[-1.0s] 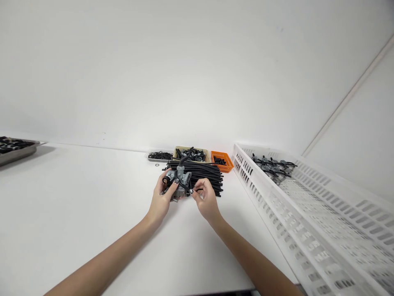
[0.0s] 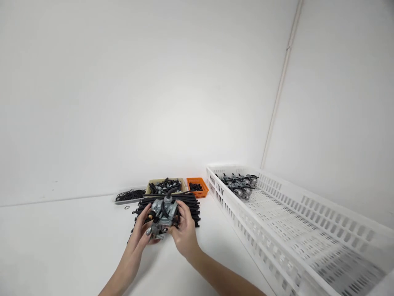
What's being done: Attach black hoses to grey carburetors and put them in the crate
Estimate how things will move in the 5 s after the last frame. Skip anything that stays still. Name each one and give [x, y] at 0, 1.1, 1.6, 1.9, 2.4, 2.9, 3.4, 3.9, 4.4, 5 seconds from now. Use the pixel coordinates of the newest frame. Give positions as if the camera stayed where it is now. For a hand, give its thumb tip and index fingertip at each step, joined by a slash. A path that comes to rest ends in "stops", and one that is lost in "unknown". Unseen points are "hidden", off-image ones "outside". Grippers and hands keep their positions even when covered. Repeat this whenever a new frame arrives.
grey carburetor with black hose: [164, 215] [219, 172] [220, 173] [220, 172] [218, 172] [220, 174] stops
metal cap with black elbow: hidden hidden hidden hidden hidden hidden hidden hidden [162, 189] [185, 203]
left hand: [148, 222]/[148, 205] [152, 244]/[161, 239] [156, 242]/[164, 239] [154, 240]/[161, 237] [154, 243]/[162, 237] [153, 241]/[161, 237] [146, 238]/[152, 236] [145, 227]/[150, 230] [147, 233]/[152, 233] [146, 228]/[150, 229]
right hand: [165, 227]/[176, 201] [222, 175]/[219, 167] [220, 175]/[222, 165] [220, 172]/[225, 164] [220, 175]/[219, 166] [220, 167]/[224, 161] [175, 185]/[169, 183] [175, 186]/[169, 185] [167, 193]/[163, 192] [187, 194]/[191, 197]

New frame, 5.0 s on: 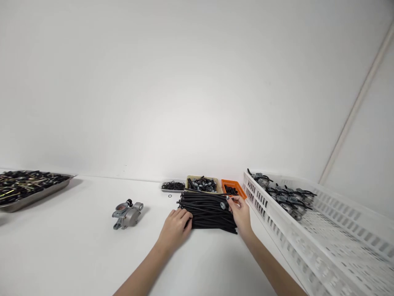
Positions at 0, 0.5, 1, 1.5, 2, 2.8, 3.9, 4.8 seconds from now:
grey carburetor: [128, 215] [128, 215] [128, 213] [142, 224] [180, 249] [210, 238] stops
metal cap with black elbow: [225, 204] [236, 206] [229, 210] [228, 210] [226, 211] [217, 217] stops
left hand: [189, 218]/[192, 220] [161, 213]/[158, 209] [130, 218]/[112, 203] [133, 238]/[126, 244] [179, 240]/[173, 245] [212, 238]/[209, 222] stops
right hand: [228, 196]/[231, 199] [236, 203]/[238, 205] [227, 208]/[228, 206] [226, 208]/[226, 207] [223, 209]/[224, 208] [217, 220]/[213, 216] [214, 220]/[217, 218] [216, 218]/[216, 217]

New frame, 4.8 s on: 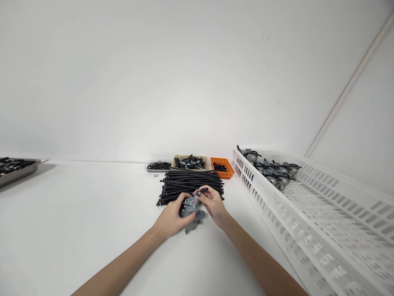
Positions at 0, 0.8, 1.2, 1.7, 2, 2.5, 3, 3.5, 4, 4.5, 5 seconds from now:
right hand: [198, 194]/[198, 193] [199, 196]/[197, 192] [198, 198]/[193, 192] [194, 199]/[194, 190] [200, 198]/[197, 190] [195, 202]/[193, 189] [200, 200]/[197, 186] [195, 202]/[194, 180] [201, 200]/[197, 183] [195, 202]/[194, 181] [201, 201]/[196, 184]

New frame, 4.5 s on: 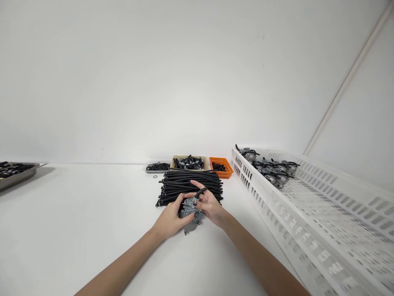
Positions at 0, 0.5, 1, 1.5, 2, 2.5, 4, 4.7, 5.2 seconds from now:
grey carburetor: [191, 214] [191, 213] [191, 214] [191, 213] [190, 214] [190, 215] [191, 217] [189, 225] [191, 227]
left hand: [193, 212]/[194, 198] [193, 212]/[192, 200] [194, 212]/[193, 199] [194, 212]/[193, 200] [194, 212]/[193, 200] [193, 211]/[192, 200] [188, 203]/[187, 192] [183, 198]/[193, 200] [182, 200]/[195, 206]
right hand: [194, 202]/[192, 181] [199, 201]/[194, 184] [193, 203]/[190, 188] [198, 203]/[194, 185] [197, 203]/[192, 186] [196, 203]/[196, 189] [194, 206]/[192, 197] [202, 194]/[193, 185] [186, 183]/[183, 184]

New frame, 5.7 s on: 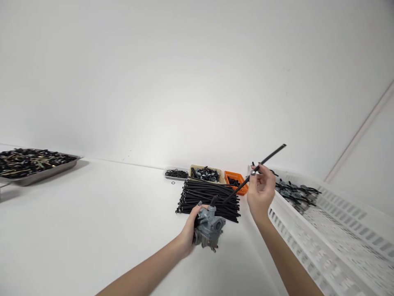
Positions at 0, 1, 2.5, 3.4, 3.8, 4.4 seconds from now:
grey carburetor: [208, 229] [193, 204] [195, 208] [195, 206] [199, 212] [200, 218]
metal cap with black elbow: [213, 202] [190, 183] [193, 188] [192, 187] [198, 191] [202, 194]
black rubber hose: [254, 172] [250, 209] [257, 241] [252, 229] [212, 191] [194, 189]
left hand: [200, 202]/[211, 208] [186, 192]/[192, 195] [189, 196]/[192, 198] [188, 196]/[191, 197] [192, 197]/[197, 199] [192, 198]/[201, 205]
right hand: [251, 175]/[256, 165] [221, 205]/[222, 208] [211, 218]/[212, 223] [210, 214]/[211, 214] [207, 218]/[211, 200] [210, 231]/[207, 198]

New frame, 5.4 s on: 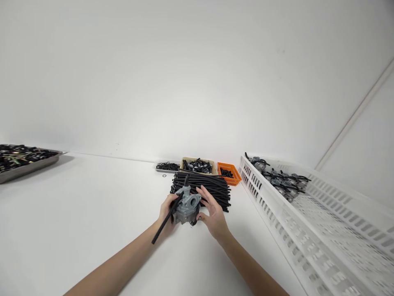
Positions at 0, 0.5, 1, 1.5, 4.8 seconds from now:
grey carburetor: [187, 206] [179, 195] [180, 197] [182, 198] [305, 194]
black rubber hose: [169, 216] [181, 203] [186, 200] [187, 201] hidden
right hand: [194, 213]/[201, 186] [185, 219]/[186, 217] [199, 210]/[194, 209] [197, 211]/[198, 210] [315, 184]/[322, 180]

